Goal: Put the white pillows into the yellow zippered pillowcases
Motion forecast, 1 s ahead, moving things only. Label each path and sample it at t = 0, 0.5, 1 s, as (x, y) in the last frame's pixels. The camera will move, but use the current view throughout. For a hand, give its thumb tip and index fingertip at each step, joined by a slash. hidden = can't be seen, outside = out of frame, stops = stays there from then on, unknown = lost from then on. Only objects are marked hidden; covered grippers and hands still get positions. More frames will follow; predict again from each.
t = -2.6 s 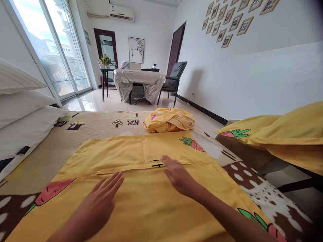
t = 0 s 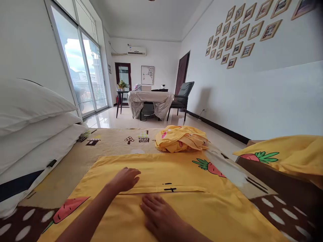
left hand: (138, 177)/(141, 175) (152, 188)/(152, 191) (151, 191)/(155, 193)
right hand: (150, 216)/(143, 200) (161, 207)/(155, 205) (164, 205)/(159, 203)

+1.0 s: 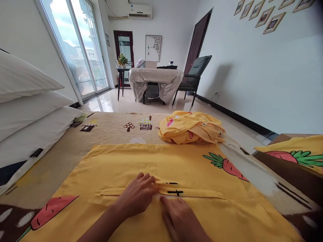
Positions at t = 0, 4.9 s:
white pillow: (23, 77) outside

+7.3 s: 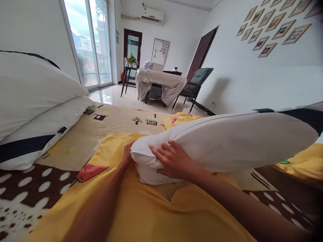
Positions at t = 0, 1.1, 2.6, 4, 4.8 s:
yellow carrot-print pillowcase: (146, 202) (155, 204) (162, 209) stops
white pillow: (217, 147) (224, 145) (209, 173) (213, 161) (214, 162)
left hand: (141, 147)/(139, 148) (141, 148)/(143, 150) (153, 144)/(151, 142) (165, 153)/(160, 154) (170, 156)/(166, 158)
right hand: (157, 170)/(150, 148) (172, 150)/(168, 149) (199, 225)/(183, 212) (172, 160)/(168, 159) (180, 165)/(172, 134)

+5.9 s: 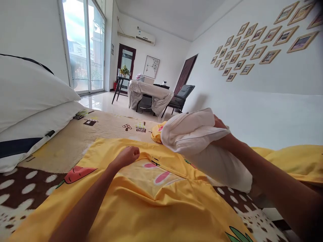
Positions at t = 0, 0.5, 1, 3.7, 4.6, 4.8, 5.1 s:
yellow carrot-print pillowcase: (149, 195) (131, 195) (128, 199) (143, 215) (157, 214) (150, 210) (137, 218)
white pillow: (207, 149) (194, 172) (194, 170) (209, 181) (229, 176) (230, 188) (222, 189)
left hand: (137, 155)/(138, 158) (134, 159)/(136, 157) (134, 158)/(138, 155) (139, 207)/(130, 204) (166, 177)/(162, 178) (168, 176)/(165, 177) (160, 194)/(157, 195)
right hand: (195, 133)/(206, 135) (156, 153)/(158, 154) (150, 162)/(152, 161) (141, 162)/(141, 156) (163, 165)/(160, 167) (167, 180)/(160, 177) (199, 198)/(184, 182)

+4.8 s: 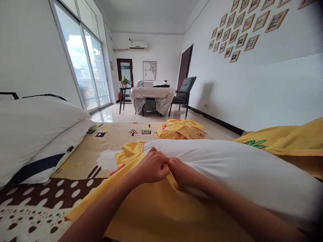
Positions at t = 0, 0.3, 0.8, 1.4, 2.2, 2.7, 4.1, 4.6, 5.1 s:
yellow carrot-print pillowcase: (149, 200) (140, 209) (145, 191) (127, 180) (129, 167) (131, 167) (150, 164) stops
white pillow: (230, 173) (221, 175) (231, 179) (215, 177) (221, 169) hidden (219, 168) (202, 164) (191, 164)
left hand: (163, 169)/(159, 169) (158, 186)/(154, 187) (183, 184)/(181, 188) (167, 219)/(163, 215) (155, 127)/(158, 126) (178, 144)/(179, 144) (122, 148)/(122, 158) (131, 156)/(132, 161) (127, 148)/(129, 150)
right hand: (168, 174)/(161, 172) (201, 188)/(183, 173) (182, 193)/(179, 195) (164, 141)/(164, 140) (161, 168)/(153, 148) unknown

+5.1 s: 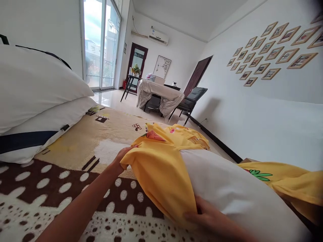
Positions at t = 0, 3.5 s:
white pillow: (222, 192) (218, 184)
right hand: (187, 215)/(177, 194) (145, 157)/(147, 161)

